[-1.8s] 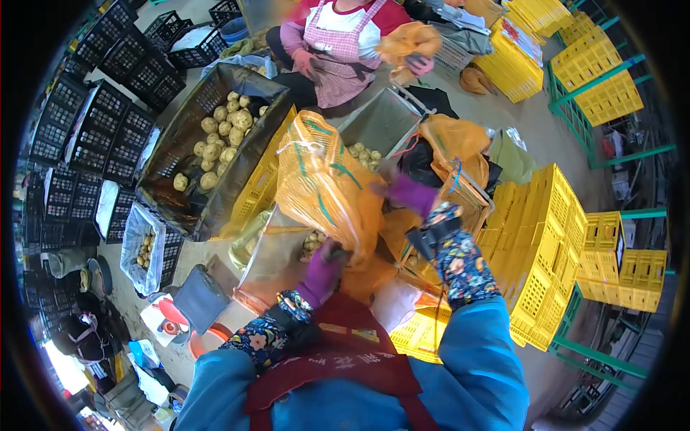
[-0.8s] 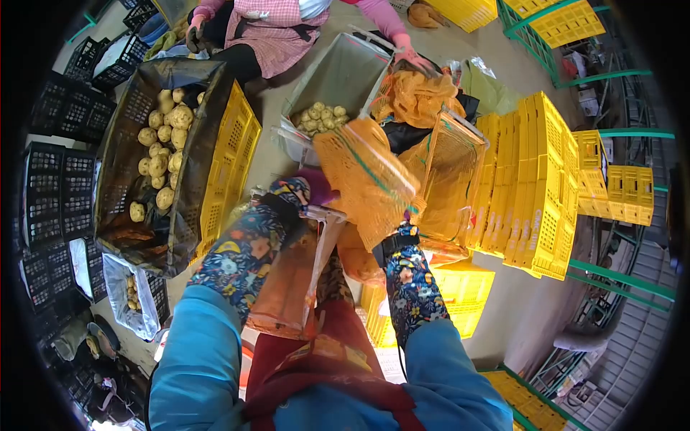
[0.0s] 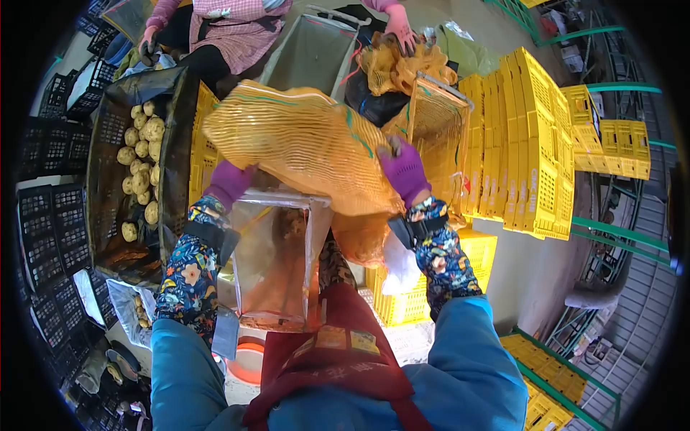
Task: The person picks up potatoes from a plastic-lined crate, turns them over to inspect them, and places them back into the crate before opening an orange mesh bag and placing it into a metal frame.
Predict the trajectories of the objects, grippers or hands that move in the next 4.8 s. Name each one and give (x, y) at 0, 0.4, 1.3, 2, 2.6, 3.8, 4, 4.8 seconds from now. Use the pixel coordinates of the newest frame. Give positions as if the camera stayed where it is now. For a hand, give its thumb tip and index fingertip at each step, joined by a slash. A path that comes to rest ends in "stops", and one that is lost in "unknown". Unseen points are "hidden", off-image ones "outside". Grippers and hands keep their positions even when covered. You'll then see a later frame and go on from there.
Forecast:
orange mesh bag: (302, 145) (294, 149) (277, 142) (286, 152) (317, 171) (284, 152) (283, 153) (278, 154)
left hand: (250, 164)/(249, 156) (252, 169)/(252, 151) (234, 168)/(231, 158) (216, 160)/(214, 152) (264, 177)/(271, 168) (243, 116)/(240, 117) (242, 114)/(240, 119) (221, 145)/(229, 131)
right hand: (379, 155)/(381, 150) (378, 208)/(381, 186) (344, 122)/(366, 103) (337, 181)/(337, 178) (355, 183)/(377, 150) (327, 140)/(325, 136) (323, 150)/(321, 147) (321, 151)/(318, 145)

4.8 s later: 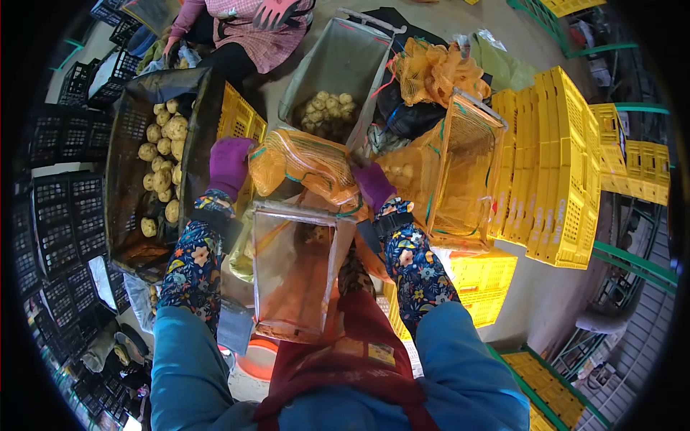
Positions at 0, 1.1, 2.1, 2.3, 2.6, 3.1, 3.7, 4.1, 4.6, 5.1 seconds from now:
orange mesh bag: (305, 167) (309, 174) (306, 169) (306, 169) (306, 169) (306, 169) (311, 177) (309, 201) stops
metal frame with white mesh bag: (296, 272) (296, 272) (297, 262) (297, 261) (312, 288) (298, 302) (297, 313) stops
left hand: (245, 154)/(254, 140) (282, 164)/(280, 133) (288, 345)/(286, 328) (294, 337)/(295, 329) (301, 358)/(300, 356) (297, 366)/(293, 352) (259, 224)/(261, 222) (255, 267)/(255, 263) (258, 280)/(256, 269) (274, 255)/(264, 234)
right hand: (350, 166)/(347, 160) (348, 161)/(348, 157) (313, 348)/(313, 327) (318, 345)/(321, 331) (328, 366)/(331, 356) (321, 347)/(327, 327) (334, 254)/(335, 250) (343, 292)/(346, 291) (343, 285)/(344, 282) (340, 259)/(366, 237)

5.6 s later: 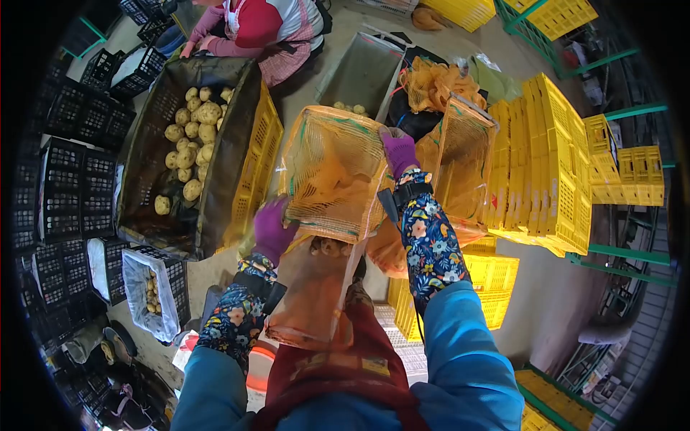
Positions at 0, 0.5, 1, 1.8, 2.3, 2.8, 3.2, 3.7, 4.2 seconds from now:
left hand: (296, 222)/(290, 196) (293, 216)/(288, 186) (313, 102)/(306, 102) (316, 97)/(306, 100) (307, 105)/(301, 111) (307, 107)/(307, 112) (312, 104)/(311, 93) (316, 121)/(318, 109) (308, 120)/(312, 111)
right hand: (382, 129)/(379, 134) (376, 138)/(371, 128) (362, 137)/(368, 129) (360, 136)/(365, 128) (361, 134)/(366, 126) (359, 132)/(368, 121) (361, 134)/(369, 126) (359, 136)/(370, 128) (437, 261)/(472, 253)

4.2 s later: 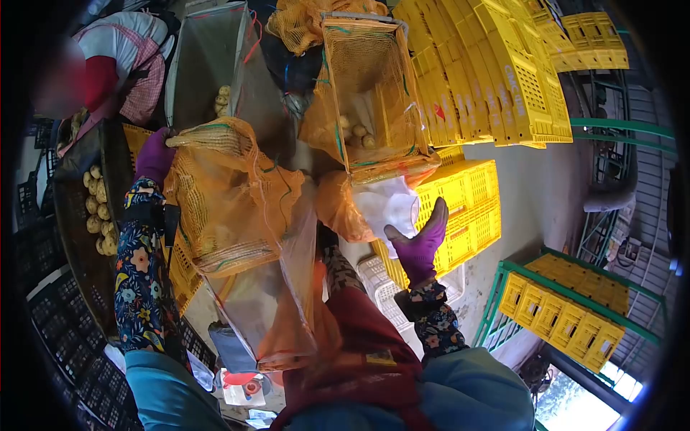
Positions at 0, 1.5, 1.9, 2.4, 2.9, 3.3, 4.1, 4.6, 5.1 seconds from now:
orange plastic bag with white cloth: (372, 203) (371, 201) (397, 217) (389, 211) (390, 190) (390, 190) hidden hidden hidden
left hand: (173, 145)/(172, 133) (337, 243)/(335, 241) (357, 273)/(355, 267) (354, 274)/(351, 266) (288, 379)/(275, 371) (238, 430)/(231, 426) outside outside (167, 404)/(166, 403)
right hand: (387, 228)/(428, 201) (400, 217)/(398, 222) (459, 231)/(450, 229) (451, 232)/(445, 227) (233, 332)/(207, 312) (201, 392)/(185, 378) (150, 400)/(144, 391) (133, 396)/(130, 389) (176, 362)/(177, 356)

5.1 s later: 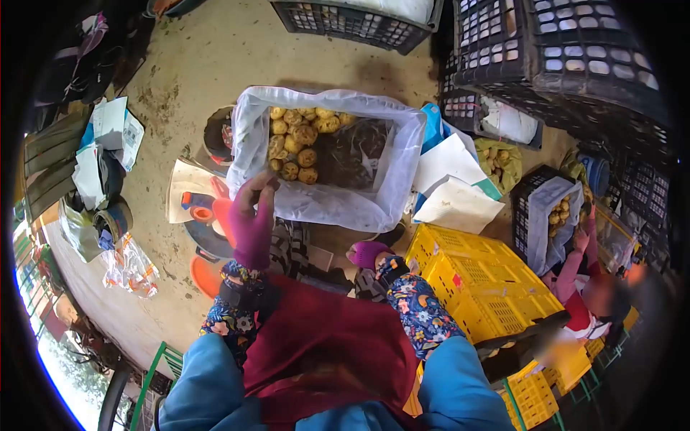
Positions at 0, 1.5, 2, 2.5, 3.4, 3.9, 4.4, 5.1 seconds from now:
plastic-lined black crate: (327, 158) (327, 158) (327, 158) (327, 158) (327, 158) (327, 158) (341, 151) (346, 180)
large yellow potato: hidden (323, 207) (327, 231) (333, 221) (339, 220) (338, 217) (463, 388) hidden
left hand: (267, 190)/(267, 175) (317, 206)/(313, 180) (313, 234)/(333, 221) (334, 238)/(337, 205) (337, 217)/(335, 203) (327, 218)/(327, 212) (339, 201)/(342, 179) (333, 249)/(337, 227)
right hand: (348, 251)/(354, 252) (309, 226)/(327, 197) (338, 220)/(339, 207) (353, 216)/(351, 198) (348, 207)/(329, 210) (344, 205)/(323, 211) (460, 393)/(472, 394) (357, 199)/(361, 186)

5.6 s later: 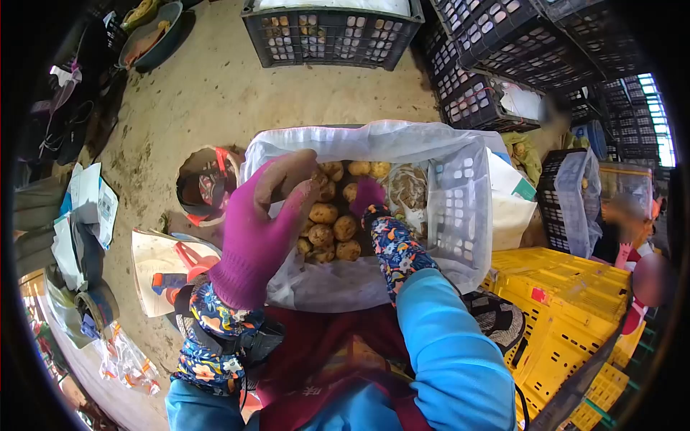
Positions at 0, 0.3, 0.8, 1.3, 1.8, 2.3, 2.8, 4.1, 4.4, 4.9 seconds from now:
oblong yellow potato: hidden (375, 199) (424, 247) (431, 242) (434, 249) (466, 268) hidden hidden hidden hidden
dirt-spotted potato: hidden hidden hidden hidden hidden hidden hidden (422, 248) (416, 258) (423, 264)
left hand: (303, 186)/(307, 157) (356, 201)/(347, 175) (420, 254)/(420, 203) (412, 254)/(413, 203) (410, 285)/(428, 204) (402, 269)/(424, 216) (206, 184)/(245, 132) (403, 233)/(405, 209) (404, 260)/(408, 222) (412, 293)/(429, 230)
right hand: (352, 198)/(359, 181) (362, 217)/(378, 172) (414, 273)/(460, 210) (416, 276)/(449, 213) (440, 281)/(462, 212) (510, 294)/(503, 241) (602, 319)/(606, 278) (441, 232)/(412, 239) (409, 278)/(431, 225) (387, 291)/(457, 220)

